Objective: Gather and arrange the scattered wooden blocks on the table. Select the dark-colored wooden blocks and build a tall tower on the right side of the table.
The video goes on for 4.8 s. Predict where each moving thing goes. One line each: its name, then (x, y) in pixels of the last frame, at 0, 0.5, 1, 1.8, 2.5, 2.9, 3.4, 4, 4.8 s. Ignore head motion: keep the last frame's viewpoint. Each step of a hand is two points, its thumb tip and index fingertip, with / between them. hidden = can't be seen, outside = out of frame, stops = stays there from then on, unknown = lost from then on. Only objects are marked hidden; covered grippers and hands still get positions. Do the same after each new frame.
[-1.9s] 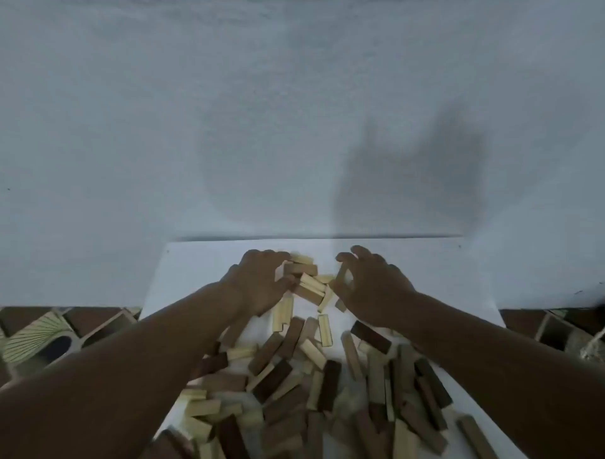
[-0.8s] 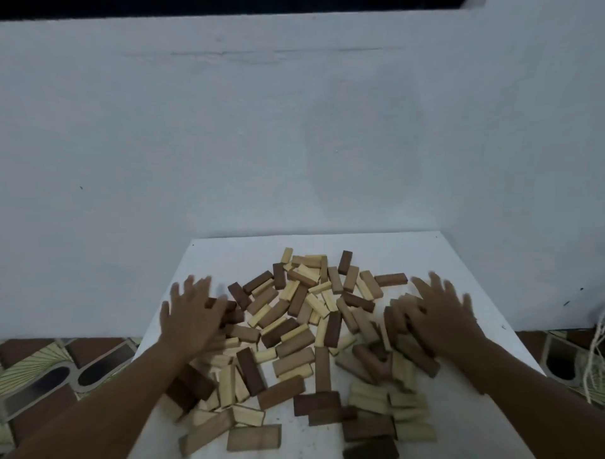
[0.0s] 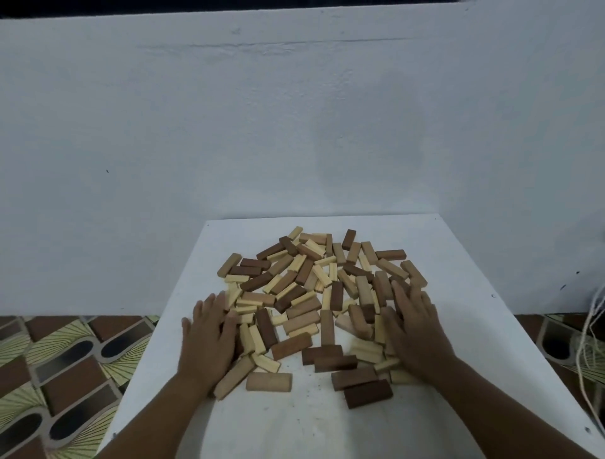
brown wooden block: hidden (414, 326) (400, 324) (450, 316) (466, 324) (466, 320) (470, 327) stops
brown wooden block: hidden hidden hidden (467, 316) (473, 321) (475, 319) (480, 324) hidden hidden
dark brown wooden block: hidden (407, 285) (407, 285) (407, 285) (407, 285) (407, 285) (416, 289) (411, 300) (363, 265)
dark brown wooden block: (369, 394) (347, 389) stops
light brown wooden block: (354, 378) (335, 375) stops
left hand: (229, 311)/(224, 290) (255, 325)/(254, 310) (303, 320)/(313, 318) (444, 331)/(446, 314) (457, 335)/(462, 334) (462, 337)/(463, 327) (418, 297)/(436, 293) (410, 293)/(422, 299) (373, 269)/(380, 257)
right hand: (385, 307)/(393, 281) (346, 351)/(360, 315) (413, 329)/(407, 321) (471, 337)/(457, 317) (473, 347)/(465, 337) (477, 346)/(468, 336) (483, 324)/(480, 317) (444, 274)/(439, 267) (406, 266)/(396, 261)

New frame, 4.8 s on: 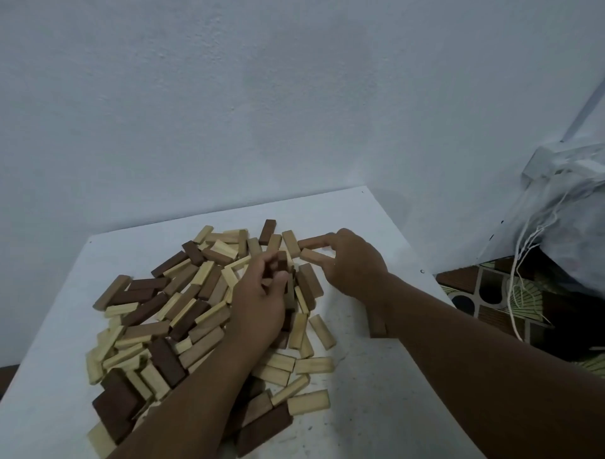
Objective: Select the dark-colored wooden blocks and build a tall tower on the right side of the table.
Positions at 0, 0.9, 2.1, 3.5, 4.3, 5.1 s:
dark brown wooden block: (281, 263) (347, 372) (354, 393) (378, 402) (378, 401) (394, 332)
tan wooden block: (317, 257) (380, 392) (373, 392) (382, 391) (380, 387) (395, 319)
tan wooden block: hidden (423, 373) (387, 384) (387, 383) (388, 382) (402, 313)
left hand: (282, 271)/(289, 255) (372, 381)/(359, 365) (359, 395)/(369, 367) (359, 421)/(355, 392) (361, 423)/(364, 380) (375, 344)/(379, 305)
right hand: (327, 255)/(317, 251) (412, 391)/(418, 361) (388, 414)/(380, 394) (393, 430)/(389, 379) (395, 427)/(396, 364) (416, 347)/(415, 300)

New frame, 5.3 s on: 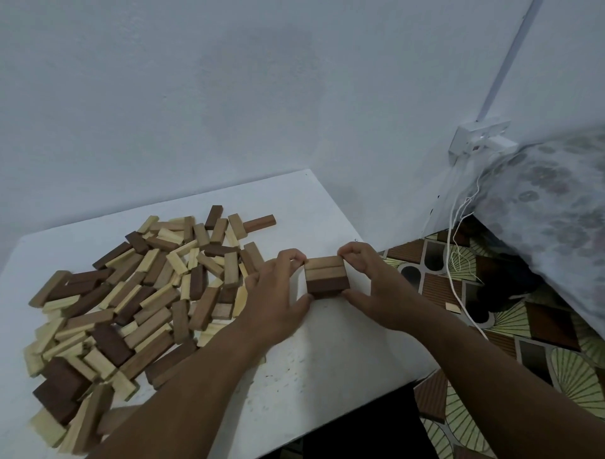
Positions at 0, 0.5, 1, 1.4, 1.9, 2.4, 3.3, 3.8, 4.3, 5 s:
brown wooden block: hidden hidden (248, 262) (230, 255) (206, 246) (168, 256) (232, 299) (301, 346) stops
reddish-brown wooden block: (259, 223) (259, 223) (259, 223) (259, 223) (259, 223) (248, 226) (270, 273) (324, 346) (324, 346) (317, 347)
brown wooden block: (254, 256) (254, 256) (254, 256) (254, 256) (253, 257) hidden hidden hidden (340, 338) (333, 343)
left hand: (309, 291)/(305, 258) (311, 290)/(302, 254) (307, 295)/(299, 254) (265, 269)/(254, 238) (219, 259)/(199, 219) (185, 267)/(164, 230) (243, 316)/(236, 282) (316, 365)/(312, 321) (317, 374)/(302, 358) (319, 372)/(306, 291)
right hand: (342, 294)/(339, 253) (340, 294)/(337, 254) (340, 295)/(338, 245) (316, 270)/(312, 229) (257, 255)/(253, 246) (256, 237)/(251, 235) (265, 275)/(286, 280) (341, 316)/(348, 308) (338, 343)/(333, 332) (326, 369)/(321, 328)

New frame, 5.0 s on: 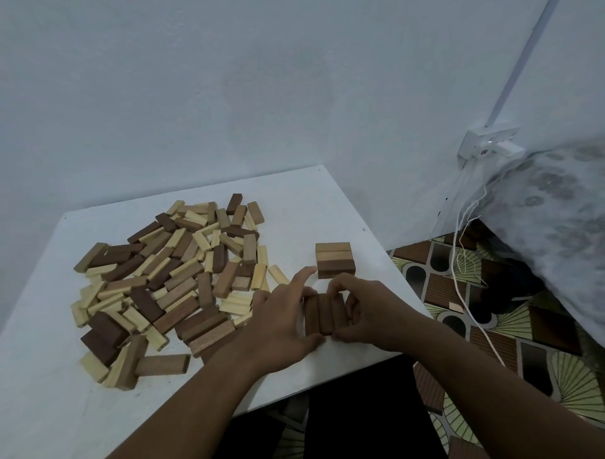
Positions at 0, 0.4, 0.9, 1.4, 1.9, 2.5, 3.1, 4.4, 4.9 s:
brown wooden block: (312, 315) (315, 288) (323, 249) stops
reddish-brown wooden block: (325, 314) (329, 287) (336, 249) stops
brown wooden block: (339, 312) (343, 286) (349, 248) stops
dark brown wooden block: hidden hidden hidden hidden hidden (216, 353) (241, 342) (350, 297) (333, 310)
light brown wooden block: (212, 337) (212, 337) (212, 337) (212, 337) (212, 337) (212, 337) (212, 337) (212, 337) (321, 317)
dark brown wooden block: (203, 326) hidden hidden hidden hidden (202, 325) (206, 323) (302, 317) (309, 321)
left hand: (326, 335)/(318, 264) (328, 307)/(320, 241) (338, 266)/(327, 210) (335, 267)/(324, 213) (315, 267)/(302, 213) (197, 335)/(199, 322) (186, 345)/(195, 327) (299, 324)/(300, 289) (312, 328)/(309, 302)
right hand: (333, 334)/(330, 298) (339, 312)/(339, 270) (344, 269)/(346, 233) (341, 271)/(341, 235) (332, 265)/(334, 226) (221, 363)/(205, 354) (237, 354)/(226, 337) (344, 310)/(341, 289) (327, 338)/(326, 305)

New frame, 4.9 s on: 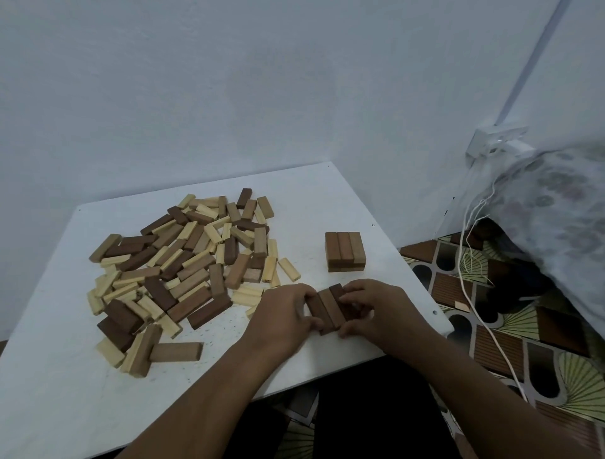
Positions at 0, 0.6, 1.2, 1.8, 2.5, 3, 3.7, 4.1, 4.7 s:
dark brown wooden block: (343, 302) (343, 301) (324, 297) (326, 296) (346, 235) (345, 230) stops
light brown wooden block: (332, 309) (331, 308) (326, 310) (327, 308) (348, 248) (346, 240) stops
dark brown wooden block: (320, 313) (319, 316) (326, 324) (327, 322) (349, 260) (347, 250) stops
left hand: (323, 319)/(319, 293) (320, 318)/(326, 290) (314, 337)/(320, 295) (319, 337)/(310, 284) (340, 271)/(322, 226) (340, 258)/(325, 211) (332, 261)/(317, 232) (328, 259)/(319, 234) (326, 257)/(319, 233)
right hand: (337, 329)/(336, 297) (336, 333)/(335, 300) (334, 340)/(341, 310) (341, 331)/(349, 294) (366, 270)/(382, 238) (363, 260)/(375, 229) (362, 254)/(369, 230) (365, 253)/(365, 229) (365, 254)/(364, 229)

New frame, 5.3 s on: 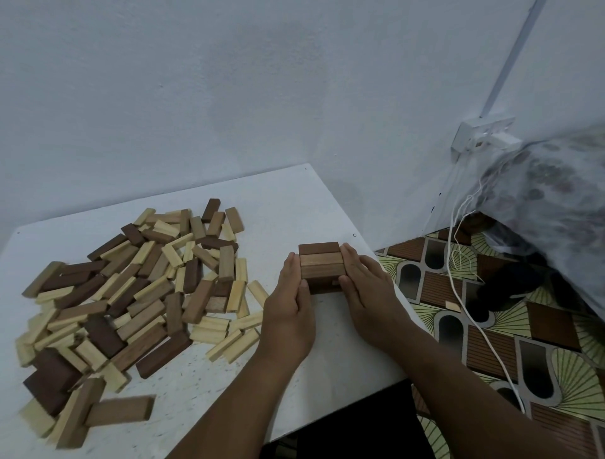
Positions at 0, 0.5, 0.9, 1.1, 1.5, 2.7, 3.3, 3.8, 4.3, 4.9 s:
tan wooden block: (234, 220) (234, 220) (234, 220) (234, 220) (234, 220) (234, 220) (233, 220) hidden hidden (295, 327)
dark brown wooden block: (211, 210) (211, 210) (211, 210) (211, 210) (211, 210) (211, 210) (211, 210) (215, 210) (219, 211) (276, 330)
tan wooden block: (216, 224) (216, 224) (216, 224) (216, 224) (216, 224) (216, 224) (213, 220) (199, 198) (120, 215) hidden
left hand: (300, 281)/(291, 252) (298, 283)/(290, 253) (298, 283)/(291, 254) (297, 282)/(290, 253) (299, 282)/(292, 254) (233, 245)/(250, 230) (213, 218)/(204, 227) (204, 190)/(191, 192) (118, 202)/(114, 208) (237, 305)/(232, 310)
right hand: (343, 275)/(341, 243) (344, 277)/(345, 244) (344, 277)/(342, 245) (343, 277)/(342, 244) (343, 276)/(342, 243) (293, 242)/(291, 223) (231, 215)/(236, 218) (243, 198)/(244, 187) (210, 225)/(211, 213) (254, 364)/(264, 312)

